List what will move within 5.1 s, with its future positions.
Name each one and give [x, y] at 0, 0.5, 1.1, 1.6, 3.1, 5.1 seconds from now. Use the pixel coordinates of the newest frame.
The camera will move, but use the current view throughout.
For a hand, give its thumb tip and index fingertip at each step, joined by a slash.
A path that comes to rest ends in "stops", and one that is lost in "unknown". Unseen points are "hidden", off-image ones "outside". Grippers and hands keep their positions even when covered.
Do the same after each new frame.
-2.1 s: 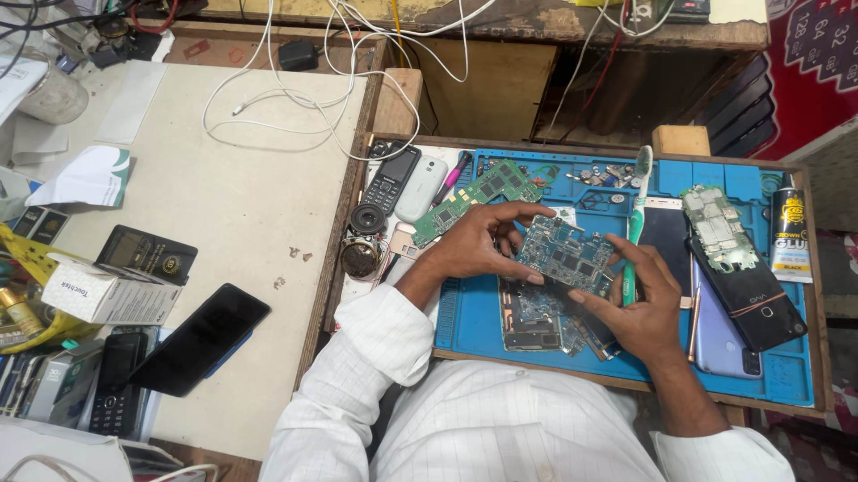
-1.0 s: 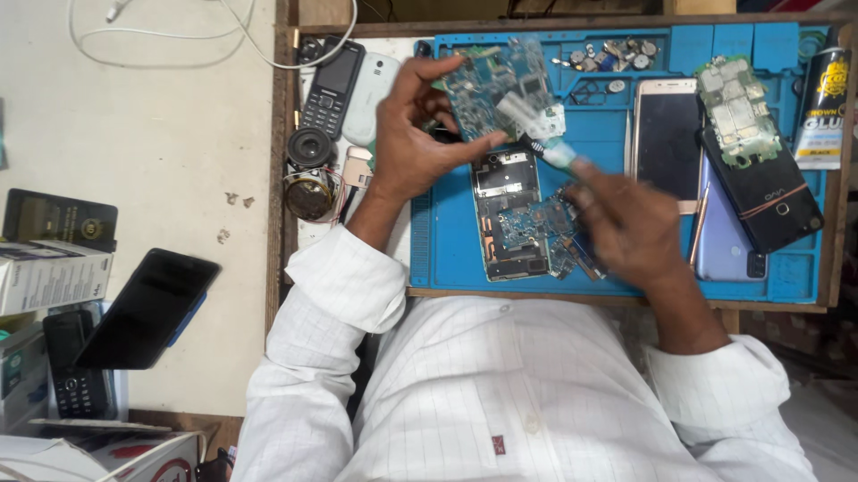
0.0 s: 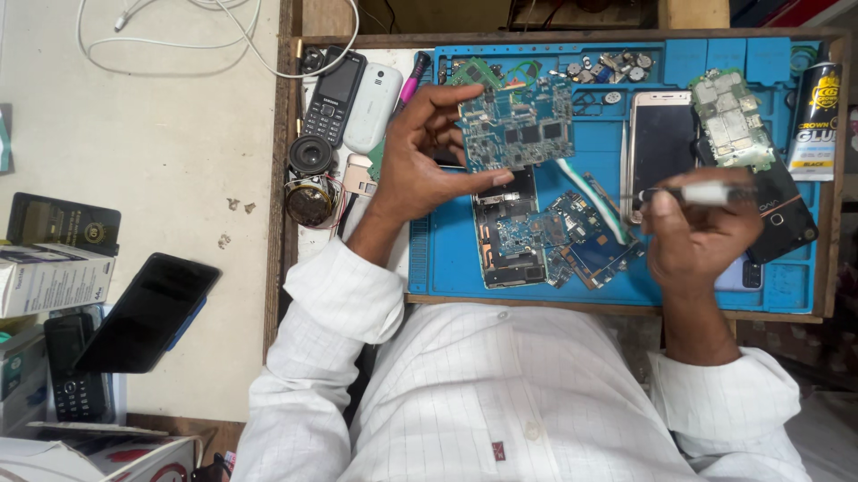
blue circuit board with black chips: [517, 127] [529, 176] [527, 171] [525, 160] [523, 157] [576, 183]
black and white precision screwdriver: [694, 195] [605, 236] [611, 224] [611, 218] [616, 219] [657, 195]
left hand: [504, 176]/[478, 90] [519, 214]/[497, 140] [526, 213]/[509, 125] [527, 204]/[503, 122] [528, 200]/[501, 123] outside
right hand: [660, 192]/[676, 186] [579, 220]/[581, 199] [585, 211]/[584, 186] [585, 206]/[582, 184] [588, 205]/[583, 188] [627, 165]/[608, 169]

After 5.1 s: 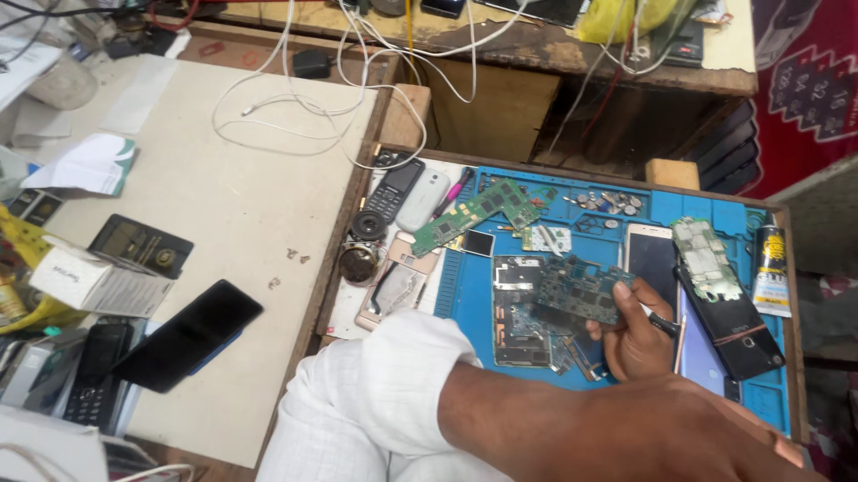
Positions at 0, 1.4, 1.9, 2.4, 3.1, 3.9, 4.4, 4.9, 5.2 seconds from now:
blue circuit board with black chips: [579, 293] [535, 317] [546, 304] [559, 300] [564, 302] [558, 288] [554, 280] [550, 273] [549, 269]
black and white precision screwdriver: [649, 315] [591, 330] [599, 317] [615, 316] [627, 312] [592, 340] [587, 343] [582, 339] [598, 325]
right hand: [623, 285]/[607, 286] [568, 319]/[552, 315] [578, 306]/[561, 299] [596, 301]/[580, 298] [604, 297]/[591, 301] [575, 327]/[573, 305] [565, 331]/[563, 311] [566, 336]/[571, 319] [581, 320]/[586, 302]

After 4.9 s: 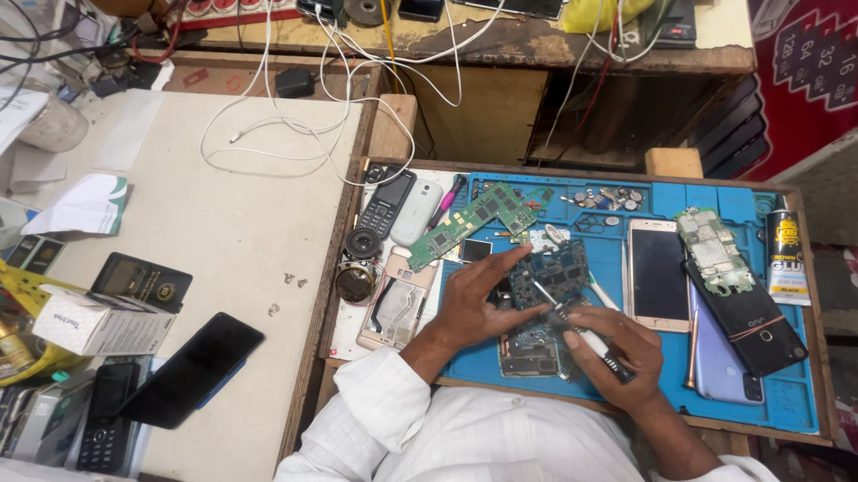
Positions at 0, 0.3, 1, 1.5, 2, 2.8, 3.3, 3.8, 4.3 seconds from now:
blue circuit board with black chips: [550, 274] [548, 270] [552, 273] [553, 275] [547, 264] [548, 269] [540, 265] [533, 257] [525, 248]
black and white precision screwdriver: [590, 339] [605, 323] [612, 321] [596, 329] [594, 336] [614, 322] [629, 311] [626, 312] [622, 311]
left hand: [545, 314]/[529, 245] [545, 306]/[527, 239] [546, 305]/[536, 245] [544, 309]/[536, 248] [541, 305]/[527, 239] [544, 312]/[527, 243] [540, 307]/[518, 237] [533, 298]/[508, 228] [531, 290]/[503, 221]
right hand: [573, 337]/[577, 319] [587, 319]/[591, 301] [600, 317]/[596, 300] [583, 329]/[578, 313] [577, 336]/[574, 318] [597, 323]/[595, 303] [617, 309]/[613, 289] [611, 309]/[612, 288] [608, 307]/[607, 287]

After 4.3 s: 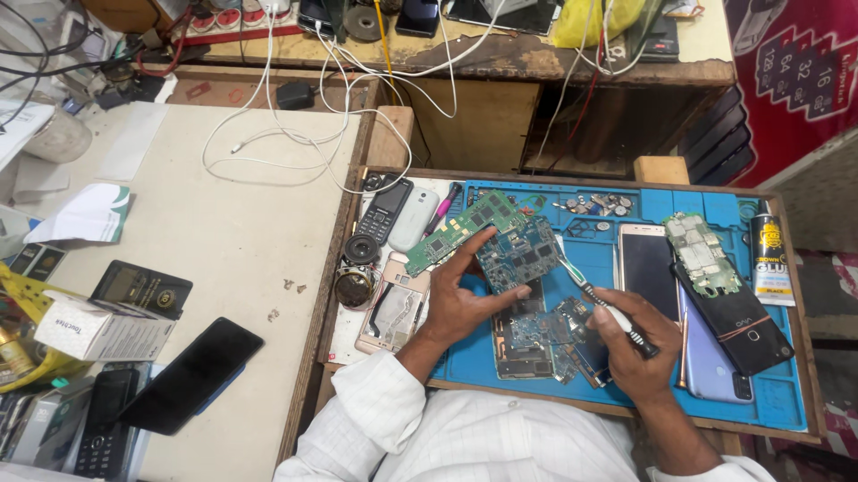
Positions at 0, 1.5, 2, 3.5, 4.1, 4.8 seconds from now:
blue circuit board with black chips: [519, 254] [523, 259] [528, 261] [530, 263] [538, 275] [536, 268]
black and white precision screwdriver: [614, 315] [605, 328] [592, 327] [613, 314] [619, 312] [623, 314]
left hand: [525, 295]/[497, 228] [527, 301]/[500, 233] [531, 302]/[506, 232] [530, 304]/[507, 232] [534, 308]/[527, 252] [534, 310]/[517, 242]
right hand: [601, 311]/[599, 292] [588, 324]/[588, 305] [576, 325]/[577, 304] [602, 311]/[594, 296] [608, 306]/[603, 295] [611, 309]/[607, 295]

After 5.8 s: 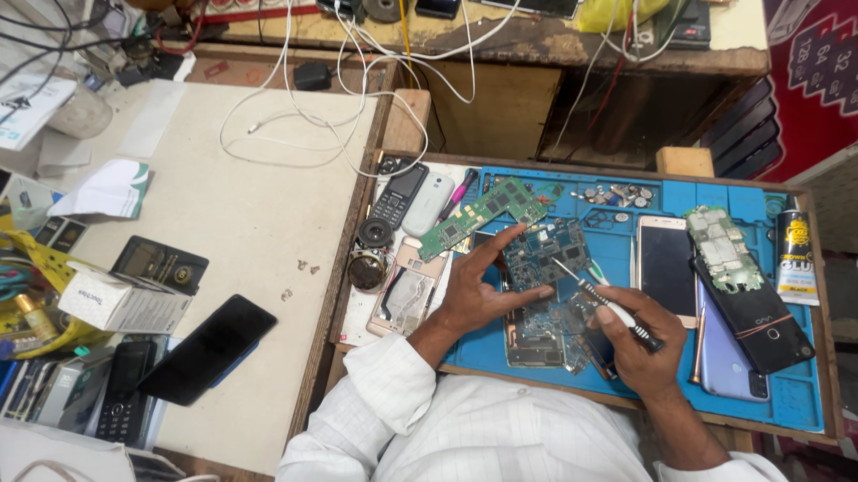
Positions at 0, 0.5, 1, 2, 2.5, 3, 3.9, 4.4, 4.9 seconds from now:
blue circuit board with black chips: [547, 254] [554, 268] [563, 276] [546, 253] [538, 246] [568, 293] [569, 304] [582, 287] [577, 287]
black and white precision screwdriver: [615, 309] [608, 317] [606, 318] [641, 308] [657, 297] [632, 300] [625, 298] [642, 301] [638, 298]
left hand: [545, 297]/[523, 223] [550, 307]/[536, 232] [551, 316]/[548, 245] [544, 296]/[526, 223] [538, 288]/[516, 217] [547, 335]/[557, 258] [549, 325]/[553, 254] stops
right hand: [603, 313]/[602, 293] [597, 317]/[595, 298] [595, 320]/[589, 302] [631, 304]/[623, 289] [655, 289]/[645, 278] [624, 296]/[608, 285] [615, 295]/[600, 292] [631, 286]/[618, 281] [624, 285]/[609, 285]

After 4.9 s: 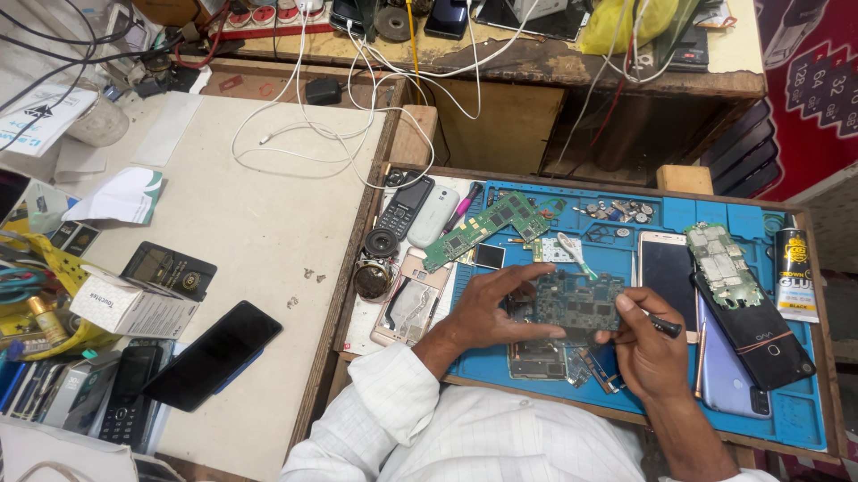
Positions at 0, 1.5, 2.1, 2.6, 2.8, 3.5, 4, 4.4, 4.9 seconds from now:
blue circuit board with black chips: [579, 301] [569, 304] [567, 302] [563, 313] [562, 318] [558, 317] [559, 310] [557, 312] [565, 300]
black and white precision screwdriver: [639, 313] [619, 308] [620, 308] [614, 313] [610, 328] [601, 363] [601, 363] [601, 363] hidden
left hand: [556, 342]/[553, 266] [545, 333]/[550, 272] [547, 332]/[548, 267] [546, 351]/[559, 281] [545, 354]/[561, 288] [541, 345]/[563, 280] [536, 311]/[545, 282] [535, 311]/[540, 282] [544, 332]/[542, 264]
right hand: [626, 301]/[611, 300] [585, 346]/[603, 282] [580, 341]/[605, 282] [579, 354]/[599, 288] [575, 365]/[589, 292] [589, 338]/[587, 301] [583, 326]/[582, 322] [582, 331]/[580, 324] [592, 319]/[587, 328]

